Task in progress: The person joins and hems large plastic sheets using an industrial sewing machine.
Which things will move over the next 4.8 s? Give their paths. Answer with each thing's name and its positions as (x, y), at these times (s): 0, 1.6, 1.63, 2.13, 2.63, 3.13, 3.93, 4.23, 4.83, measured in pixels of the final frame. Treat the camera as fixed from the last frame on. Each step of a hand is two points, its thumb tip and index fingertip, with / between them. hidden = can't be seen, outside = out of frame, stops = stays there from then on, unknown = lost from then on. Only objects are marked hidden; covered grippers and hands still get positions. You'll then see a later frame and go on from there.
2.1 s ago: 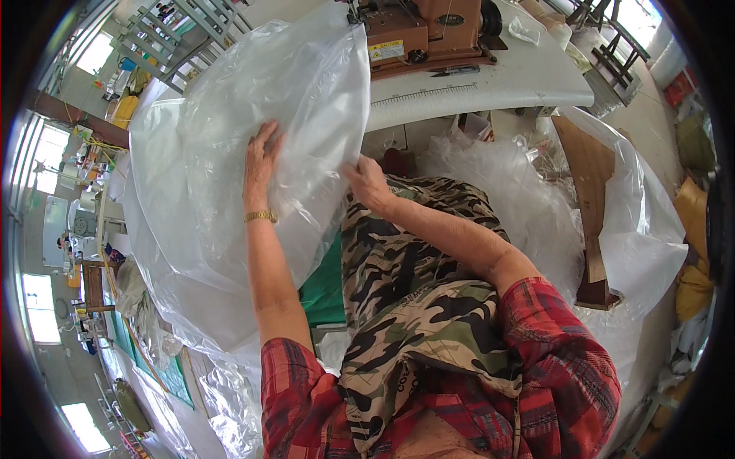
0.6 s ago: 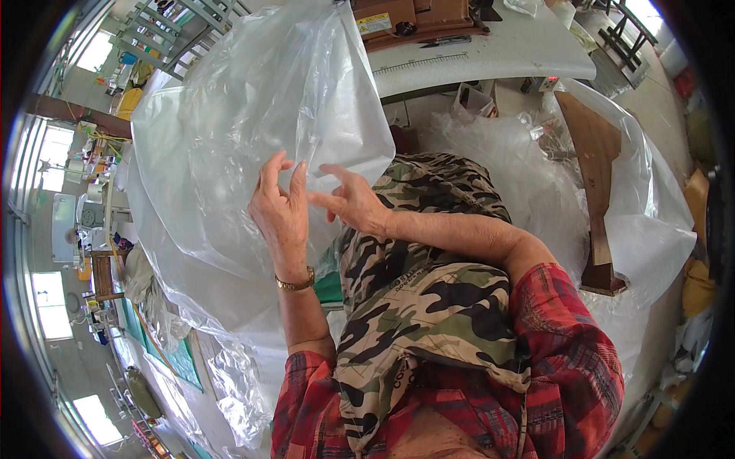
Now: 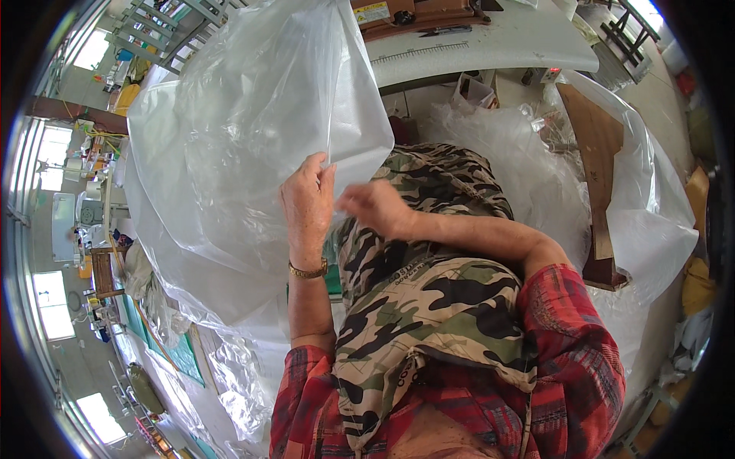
large translucent plastic sheet: (253, 138) (262, 104) (257, 107) (251, 118) (259, 110) (259, 107) (230, 113) (231, 116) (242, 115)
left hand: (332, 169)/(322, 160) (321, 187)/(320, 160) (332, 177)/(334, 148) (359, 188)/(358, 166) (382, 176)/(387, 161) (375, 133)/(379, 118) (355, 36)/(355, 31) (273, 73)/(267, 61) (266, 106)/(250, 92)
right hand: (342, 202)/(349, 204) (304, 141)/(305, 115) (302, 142)/(299, 112) (349, 47)/(344, 71) (331, 35)/(345, 47) (336, 33)/(346, 49) (359, 21)/(355, 39) (351, 15)/(344, 36) (352, 149)/(339, 174)

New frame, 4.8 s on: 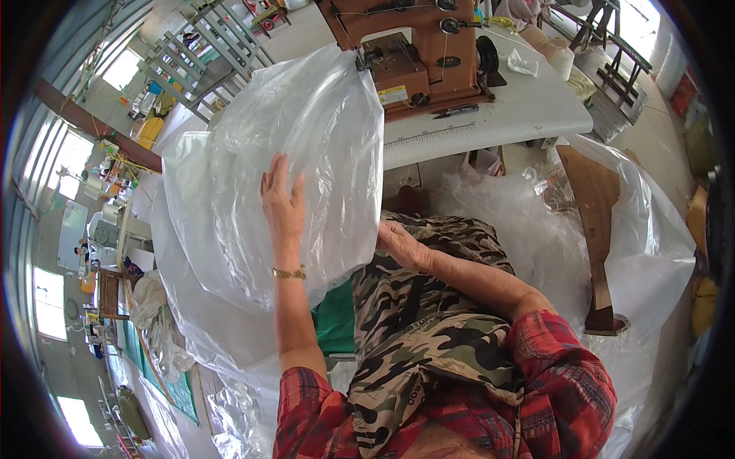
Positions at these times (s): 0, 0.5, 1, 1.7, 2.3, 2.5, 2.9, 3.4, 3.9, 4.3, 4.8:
large translucent plastic sheet: (276, 178) (276, 191) (276, 193) (272, 188) (269, 191) (272, 190) (284, 191) stops
left hand: (299, 173)/(284, 157) (366, 227)/(359, 225) (368, 239)/(364, 232) (351, 257)/(347, 240) (369, 255)/(356, 234) (370, 251)/(363, 233) (398, 248)/(401, 233) (405, 243)/(406, 230) (407, 250)/(405, 238) stops
right hand: (373, 219)/(359, 241) (367, 258)/(362, 265) (367, 285)/(375, 281) (381, 193)/(382, 186) (330, 192)/(327, 197) (371, 142)/(361, 157) (368, 82)/(378, 102) (369, 108)/(375, 121) stops

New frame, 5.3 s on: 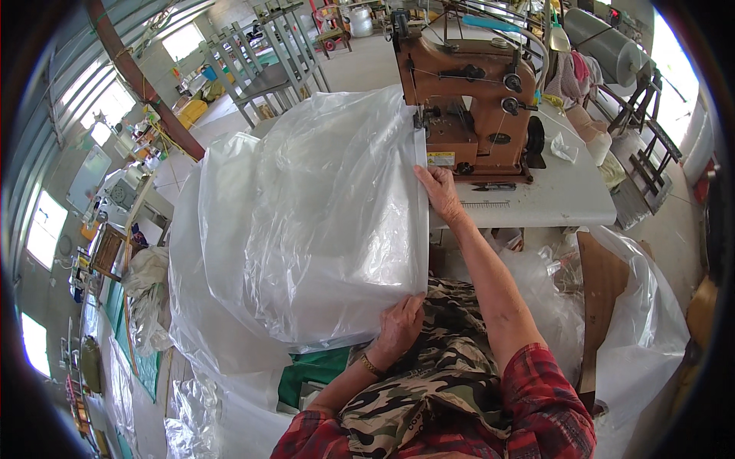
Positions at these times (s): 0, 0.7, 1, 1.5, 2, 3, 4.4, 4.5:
large translucent plastic sheet: (316, 224) (316, 223) (313, 223) (314, 224) (316, 223) (321, 218) (317, 209) (316, 210)
left hand: (419, 308)/(423, 295) (424, 310)/(429, 297) (423, 309)/(426, 296) (424, 310)/(428, 295) (426, 310)/(431, 297) (422, 310)/(427, 298) (417, 263)/(422, 253) (416, 256)/(421, 245)

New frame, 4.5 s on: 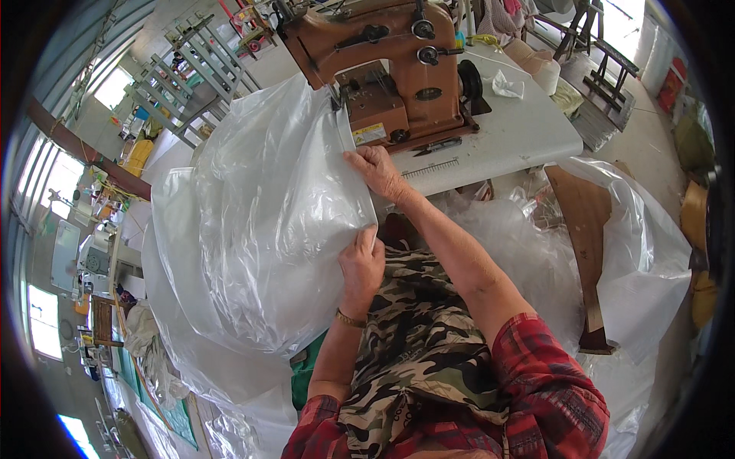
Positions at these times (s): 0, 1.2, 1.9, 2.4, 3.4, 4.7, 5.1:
large translucent plastic sheet: (261, 224) (253, 221) (262, 227) (269, 231) (270, 237) (263, 234) (269, 217)
left hand: (375, 240)/(376, 228) (268, 198)/(261, 189) (282, 200)/(274, 190) (347, 259)/(332, 232) (356, 275)/(347, 275) (366, 291)/(355, 269) (381, 267)/(381, 253)
right hand: (346, 155)/(357, 169) (349, 174)/(329, 185) (366, 247)/(345, 248) (373, 304)/(368, 301) (369, 313)/(369, 309) (347, 197)/(357, 211) (346, 152)/(361, 159)

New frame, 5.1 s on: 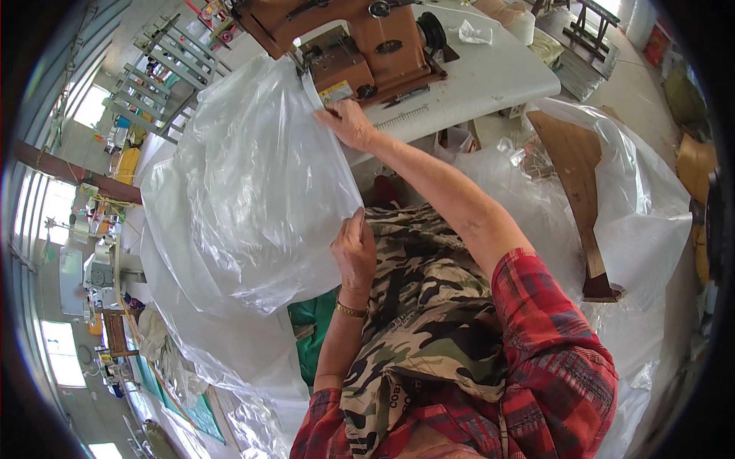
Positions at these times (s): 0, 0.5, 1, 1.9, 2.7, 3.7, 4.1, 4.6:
large translucent plastic sheet: (247, 189) (235, 187) (224, 185) (216, 190) (219, 194) (222, 198) (221, 194) (224, 202)
black thread snips: (407, 96) (407, 96) (407, 96) (398, 98) (367, 125) (368, 108) (354, 118) hidden
left hand: (362, 222)/(361, 209) (335, 147)/(332, 136) (308, 95)/(306, 89) (302, 100)/(300, 88) (287, 95)/(293, 83) (276, 101)/(273, 92) (259, 113)/(254, 107) (253, 113)/(248, 107)
right hand: (315, 115)/(331, 121) (321, 107)/(332, 122) (322, 104)/(329, 121) (413, 104)/(412, 91) (382, 133)/(379, 123) (381, 113)/(380, 107) (368, 115)/(360, 106) (283, 87)/(285, 72)

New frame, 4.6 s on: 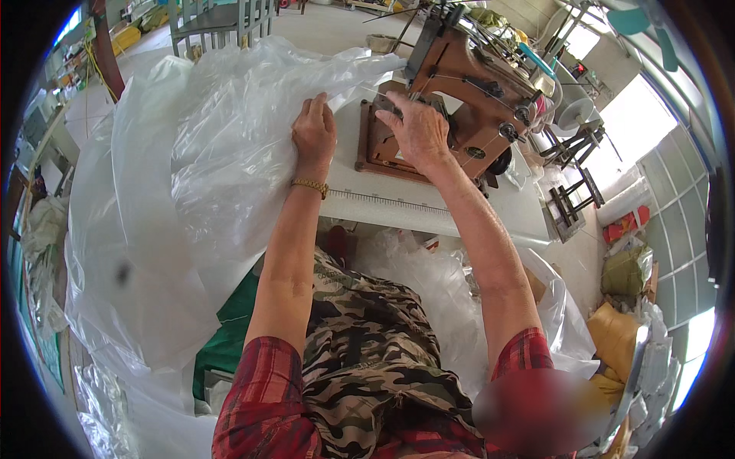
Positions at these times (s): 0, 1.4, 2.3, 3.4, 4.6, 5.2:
large translucent plastic sheet: (207, 161) (198, 178) (181, 241) (167, 220) (121, 377) (135, 249)
black thread snips: hidden (441, 197) hidden hidden (467, 212) (467, 212)
left hand: (323, 105)/(323, 95) (337, 127)/(335, 121) (232, 335)/(192, 339) (128, 359)/(123, 349) (213, 347)/(206, 344) unknown
right hand: (382, 113)/(388, 100) (438, 198)/(440, 187) (444, 180)/(446, 176) (404, 205)/(418, 178) (227, 326)/(214, 323) (260, 283)/(247, 235)

